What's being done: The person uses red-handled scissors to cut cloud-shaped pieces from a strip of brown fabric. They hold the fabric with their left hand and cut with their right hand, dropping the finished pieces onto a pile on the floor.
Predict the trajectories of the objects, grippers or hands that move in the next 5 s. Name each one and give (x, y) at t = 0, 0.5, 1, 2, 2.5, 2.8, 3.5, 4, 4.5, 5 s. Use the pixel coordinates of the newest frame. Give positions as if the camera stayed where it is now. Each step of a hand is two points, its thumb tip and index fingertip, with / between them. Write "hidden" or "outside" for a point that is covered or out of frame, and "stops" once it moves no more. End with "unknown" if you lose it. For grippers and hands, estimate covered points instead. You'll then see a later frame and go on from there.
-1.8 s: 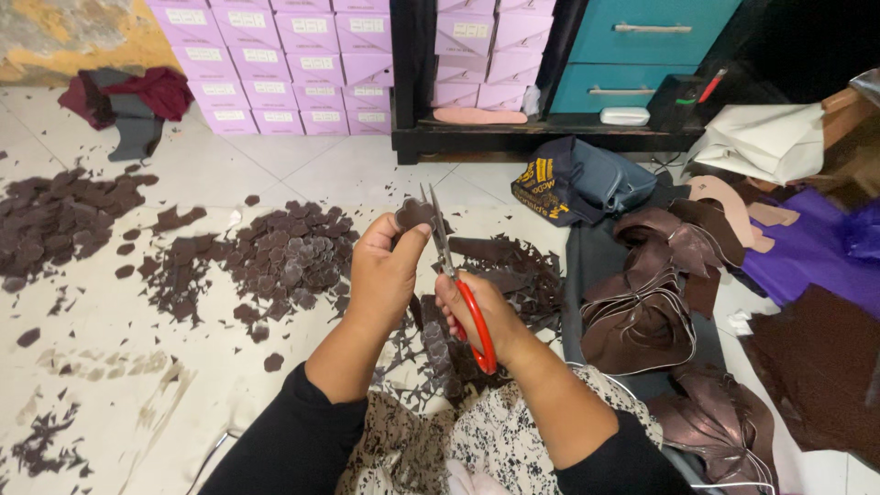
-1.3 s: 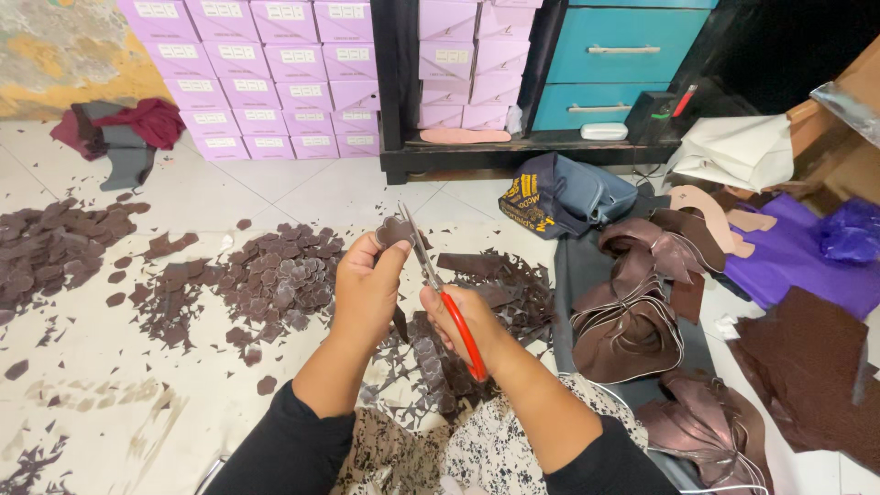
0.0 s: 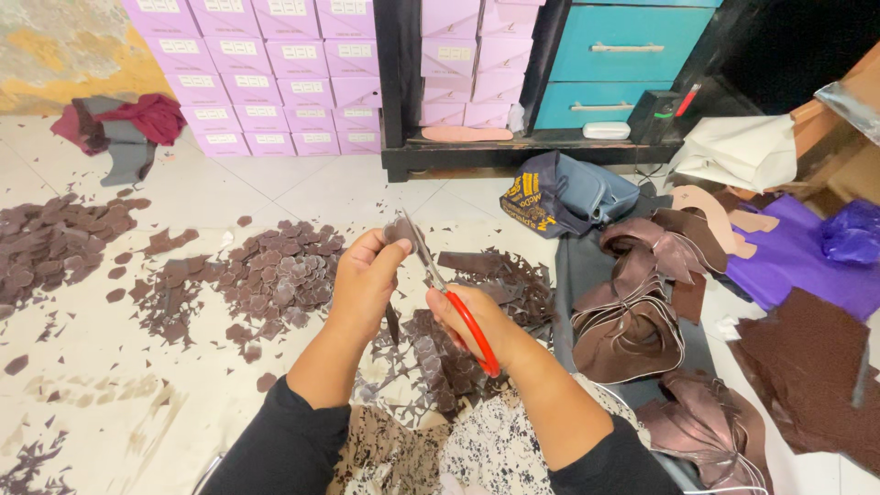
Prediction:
red-handled scissors: (443, 289) (443, 288) (453, 281) (443, 288) (445, 285) (491, 257) (464, 287) (496, 246) (509, 225) (508, 222)
small brown cloud-shaped fabric piece: (399, 231) (401, 237) (419, 239) (399, 243) (395, 243) (411, 261) hidden hidden hidden hidden
brown fabric strip with traced cloud outlines: hidden hidden hidden hidden hidden hidden hidden (440, 253) (454, 244) (444, 228)
left hand: (406, 243)/(409, 244) (407, 244)/(413, 247) (424, 245)/(416, 263) (404, 247)/(409, 244) (403, 245)/(403, 251) (421, 264)/(415, 263) (302, 225)/(306, 211) (422, 231)/(391, 188) (524, 377)/(529, 294) (456, 310)/(463, 224)
right hand: (431, 293)/(443, 323) (432, 293)/(447, 323) (442, 280)/(448, 314) (428, 291)/(453, 322) (437, 288)/(454, 326) (485, 249)/(479, 285) (438, 294)/(444, 310) (450, 276)/(473, 272) (466, 254)/(485, 251) (467, 253)/(467, 254)

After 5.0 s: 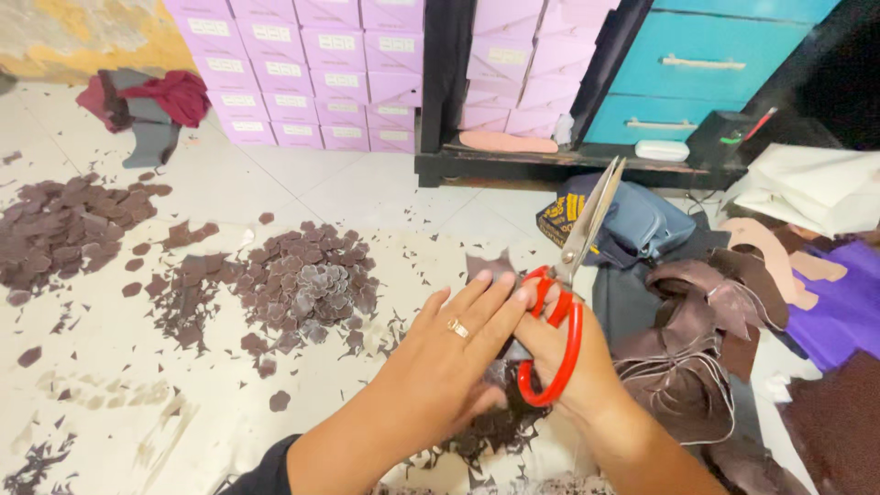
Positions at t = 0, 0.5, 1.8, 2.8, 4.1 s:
red-handled scissors: (564, 278) (603, 303) (499, 367) (488, 368) (481, 365)
brown fabric strip with traced cloud outlines: (492, 282) (482, 306) (427, 310) (427, 324) (414, 319)
left hand: (500, 385)/(522, 294) (471, 307)/(477, 278) (459, 321)/(462, 326) (451, 325)/(455, 327) (445, 316)/(453, 325)
right hand: (513, 307)/(513, 308) (536, 308)/(556, 307) (467, 407)/(477, 388) (472, 372)/(463, 388) (465, 366)/(457, 388)

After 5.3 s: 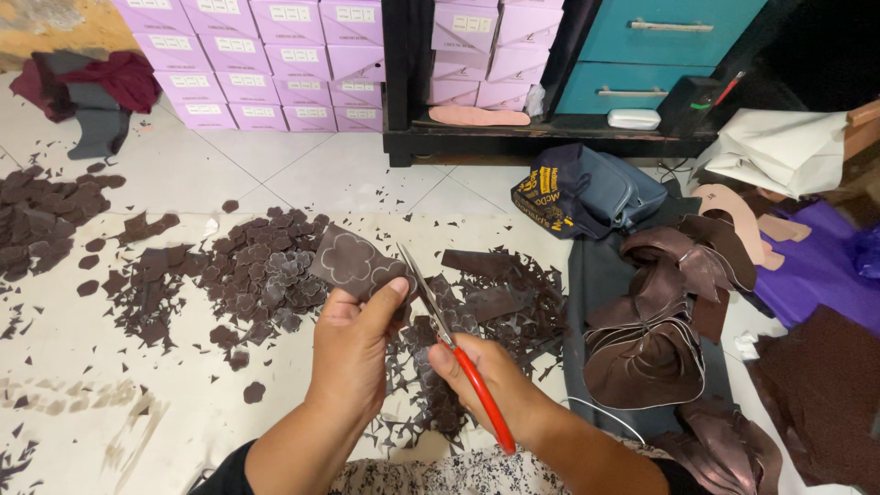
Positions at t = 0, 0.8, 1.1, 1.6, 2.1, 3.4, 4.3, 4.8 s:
brown fabric strip with traced cloud outlines: (364, 269) (367, 266) (366, 264) (376, 261) (378, 262) (380, 261) (386, 264) (388, 264)
left hand: (398, 285)/(392, 279) (398, 284)/(397, 276) (395, 282)/(394, 271) (391, 282)/(396, 279) (403, 287)/(398, 269) (411, 294)/(395, 243) (415, 299)/(405, 253) (415, 300)/(408, 260)
right hand: (434, 350)/(446, 377) (439, 348)/(449, 375) (439, 348)/(450, 377) (440, 351)/(455, 375) (439, 343)/(448, 375) (449, 351)/(472, 376) (449, 353)/(467, 376) (448, 357)/(463, 375)

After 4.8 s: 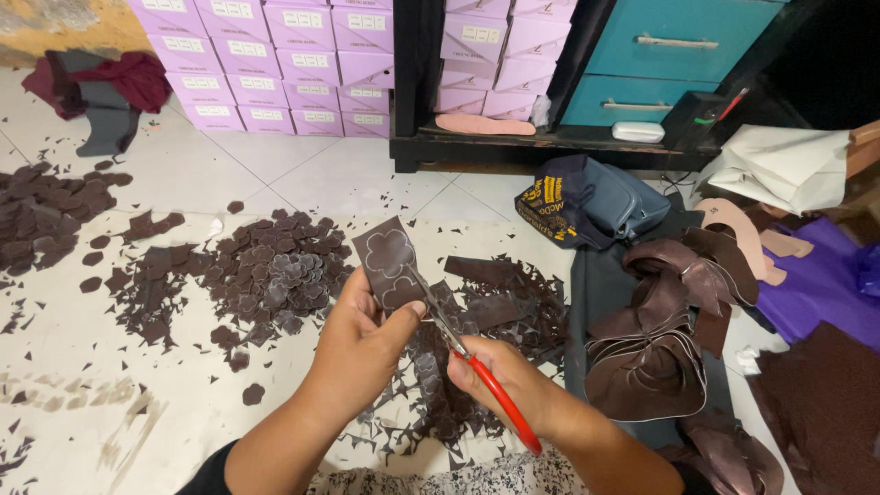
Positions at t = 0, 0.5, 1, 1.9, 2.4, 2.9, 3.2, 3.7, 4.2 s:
brown fabric strip with traced cloud outlines: (393, 268) (396, 272) (396, 270) (400, 269) (399, 270) (397, 269) (397, 267) (398, 272) (405, 289)
left hand: (419, 305)/(413, 265) (421, 310)/(418, 272) (419, 305)/(418, 275) (425, 306)/(424, 276) (424, 306)/(425, 279) (423, 304)/(422, 280) (420, 303)/(419, 280) (426, 301)/(426, 282) (433, 301)/(439, 303)
right hand: (451, 363)/(465, 381) (449, 369)/(464, 381) (449, 368)/(465, 381) (453, 367)/(455, 378) (451, 372)/(468, 379) (451, 365)/(468, 381) (453, 366)/(470, 380) (457, 358)/(470, 376) (459, 350)/(451, 363)

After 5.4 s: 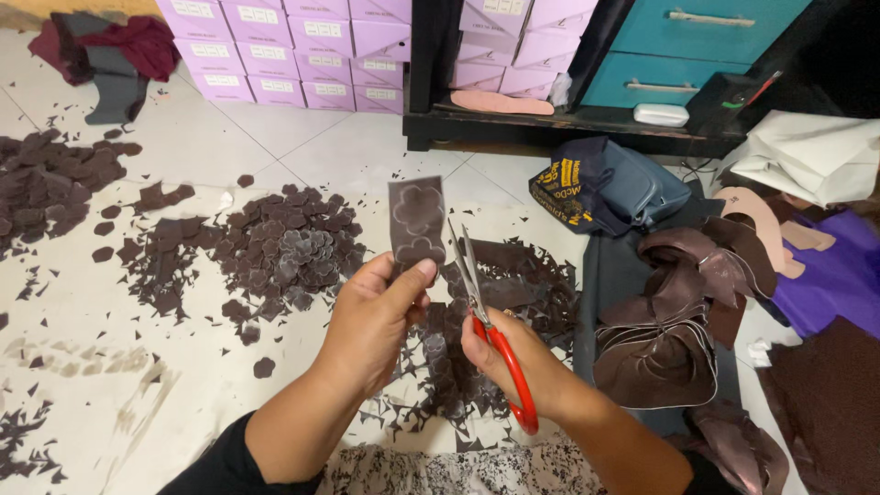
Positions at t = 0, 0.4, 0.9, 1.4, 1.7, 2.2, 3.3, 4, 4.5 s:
brown fabric strip with traced cloud outlines: (417, 230) (430, 240) (433, 243) (436, 240) (446, 223) (445, 217) (443, 228) (438, 234) (436, 238)
left hand: (428, 266)/(432, 270) (436, 269)/(445, 270) (435, 277)/(442, 274) (437, 273)/(442, 273) (446, 261)/(455, 261) (445, 257)/(453, 253) (439, 268)/(445, 262) (431, 274)/(438, 268) (421, 276)/(434, 266)
right hand: (463, 338)/(470, 345) (470, 352)/(471, 352) (467, 344)/(473, 356) (469, 338)/(482, 355) (468, 319)/(453, 323) (465, 317)/(452, 333) (466, 327)/(461, 345) (469, 332)/(467, 353) (470, 337)/(474, 357)

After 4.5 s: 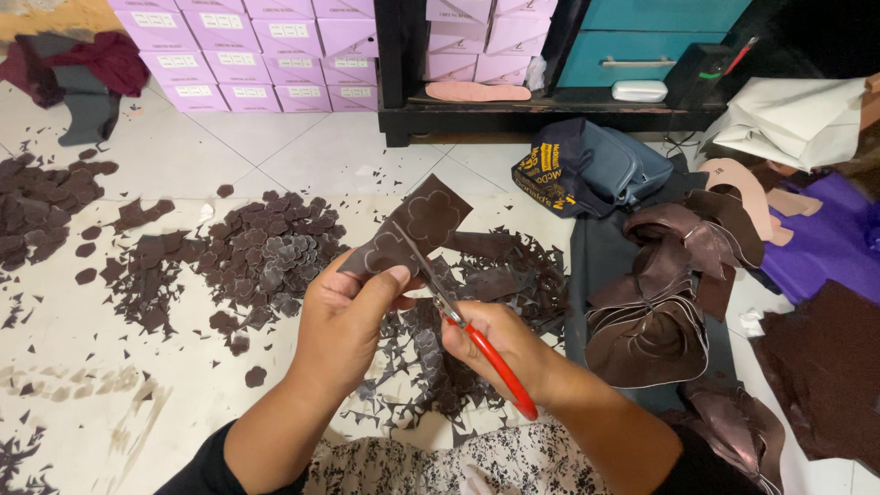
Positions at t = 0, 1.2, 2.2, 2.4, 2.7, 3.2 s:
brown fabric strip with traced cloud outlines: (408, 234) (409, 247) (410, 253) (408, 252) (422, 250) (423, 246)
left hand: (396, 273)/(409, 262) (396, 281)/(407, 273) (400, 279)/(401, 291) (397, 276)/(402, 282) (410, 277)/(416, 278) (415, 277)/(419, 284)
right hand: (448, 331)/(458, 351) (439, 341)/(453, 356) (442, 345)/(455, 360) (441, 342)/(452, 359) (446, 344)/(454, 354) (445, 331)/(421, 320)

